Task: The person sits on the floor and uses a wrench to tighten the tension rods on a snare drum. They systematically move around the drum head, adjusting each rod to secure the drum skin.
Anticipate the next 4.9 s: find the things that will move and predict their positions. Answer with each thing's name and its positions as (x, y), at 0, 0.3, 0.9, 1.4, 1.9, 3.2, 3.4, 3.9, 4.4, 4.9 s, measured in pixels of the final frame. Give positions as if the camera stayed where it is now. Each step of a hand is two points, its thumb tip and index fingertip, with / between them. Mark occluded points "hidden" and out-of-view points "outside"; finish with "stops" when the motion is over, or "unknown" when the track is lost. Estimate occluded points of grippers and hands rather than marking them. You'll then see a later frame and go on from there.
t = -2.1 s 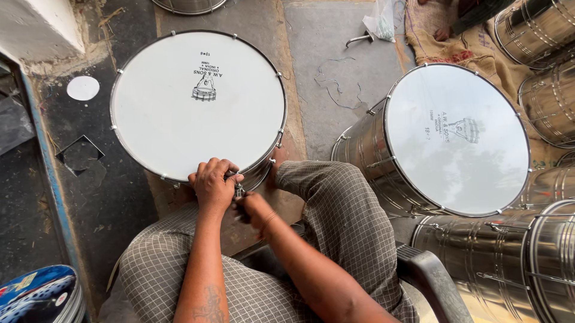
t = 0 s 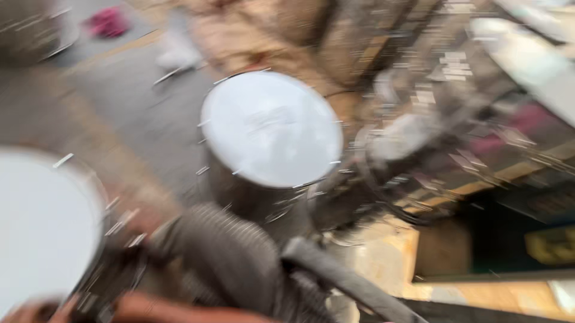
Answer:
small metal wrench: hidden outside hidden hidden hidden (114, 303) outside outside outside outside
left hand: (88, 277)/(68, 282) (64, 312)/(42, 317) (78, 293)/(57, 301) unknown
right hand: (115, 289)/(118, 283) outside (85, 310)/(85, 306) (118, 236)/(117, 234) (113, 288)/(121, 291) (120, 311)/(120, 304) outside outside (112, 309)/(117, 305) outside

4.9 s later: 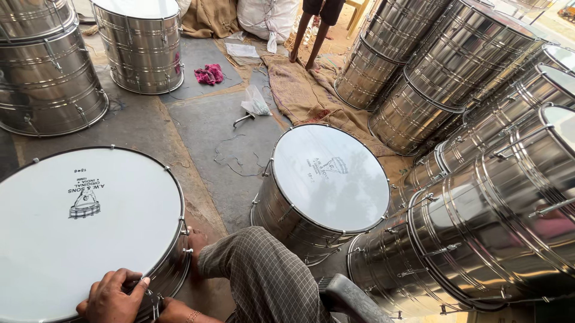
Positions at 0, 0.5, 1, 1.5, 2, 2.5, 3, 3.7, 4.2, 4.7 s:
small metal wrench: (156, 308) (156, 313) (152, 316) (153, 300) (153, 304) (154, 308) (170, 289) (156, 318) (152, 317) (155, 311)
right hand: (145, 322)/(150, 309) outside/(152, 318) outside (134, 307)/(129, 308) (182, 279)/(182, 272) (141, 320)/(142, 317) (172, 290)/(175, 294) (153, 321)/(153, 320) outside (128, 312)/(129, 304)

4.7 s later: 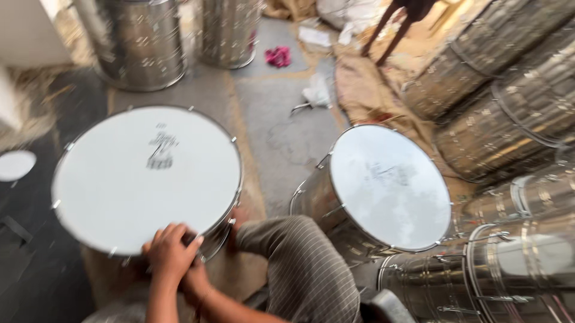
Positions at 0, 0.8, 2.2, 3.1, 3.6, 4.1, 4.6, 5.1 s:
small metal wrench: (194, 267) (199, 259) (191, 262) (219, 244) (192, 270) (193, 265) (187, 271) (192, 273)
right hand: (173, 261)/(175, 254) (196, 264)/(198, 270) (184, 267)/(183, 269) (225, 245)/(225, 243) (184, 279)/(184, 275) (179, 272)/(183, 262) (185, 267)/(186, 260) (217, 242)/(221, 243)

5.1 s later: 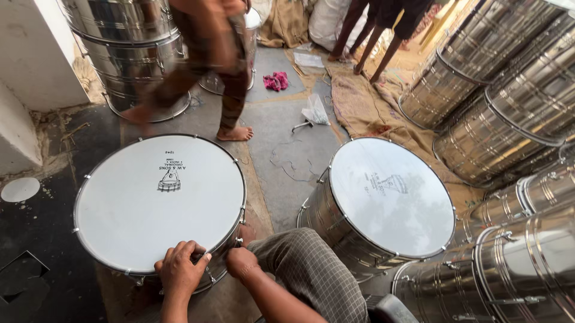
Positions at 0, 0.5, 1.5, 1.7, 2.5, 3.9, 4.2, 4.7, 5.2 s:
small metal wrench: (202, 293) (206, 296) (223, 274) (207, 291) (229, 266) (228, 269) (207, 299) (207, 282) (206, 282)
right hand: (226, 261)/(229, 262) (201, 301)/(202, 298) (223, 280)/(224, 279) (204, 297)/(204, 294) (234, 271)/(234, 268) (228, 274)/(228, 274) (204, 297)/(202, 296) (186, 289)/(185, 288) (202, 283)/(201, 290)

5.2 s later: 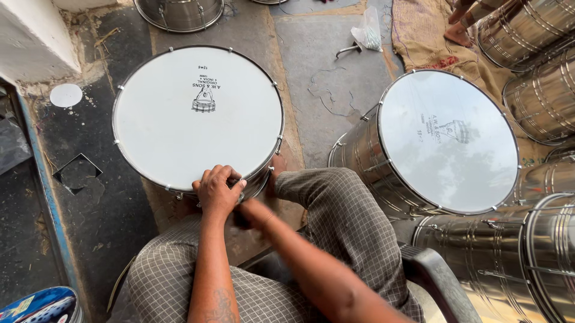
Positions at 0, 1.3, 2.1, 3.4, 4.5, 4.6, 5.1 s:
small metal wrench: (240, 203) (255, 199) (291, 118) (236, 201) stops
left hand: (244, 182)/(236, 180) (241, 180)/(232, 175) (213, 188)/(208, 195) (240, 187)/(228, 187) stops
right hand: (235, 204)/(235, 209) (261, 198)/(265, 202) (284, 126)/(289, 127) (218, 213)/(219, 207) (227, 208)/(225, 206) (238, 207)/(239, 209) (225, 216)/(222, 215)

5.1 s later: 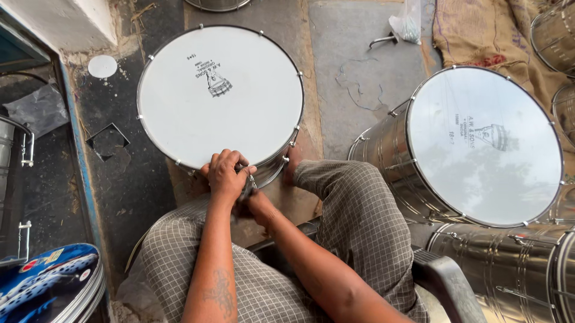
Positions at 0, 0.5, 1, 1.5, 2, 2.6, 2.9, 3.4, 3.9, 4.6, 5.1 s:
small metal wrench: (252, 185) (258, 180) (247, 192) (258, 184) (253, 191) (252, 183) (263, 178) (251, 184) (261, 179) (252, 184) (269, 176)
right hand: (239, 195)/(236, 194) (267, 180)/(270, 182) (242, 201)/(241, 199) (258, 188)/(258, 191) (252, 203)/(251, 202) (241, 187)/(241, 186) (271, 180)/(275, 179) (233, 190)/(231, 190) (273, 182)/(276, 183) (234, 189)/(233, 188) (274, 178)/(277, 182)

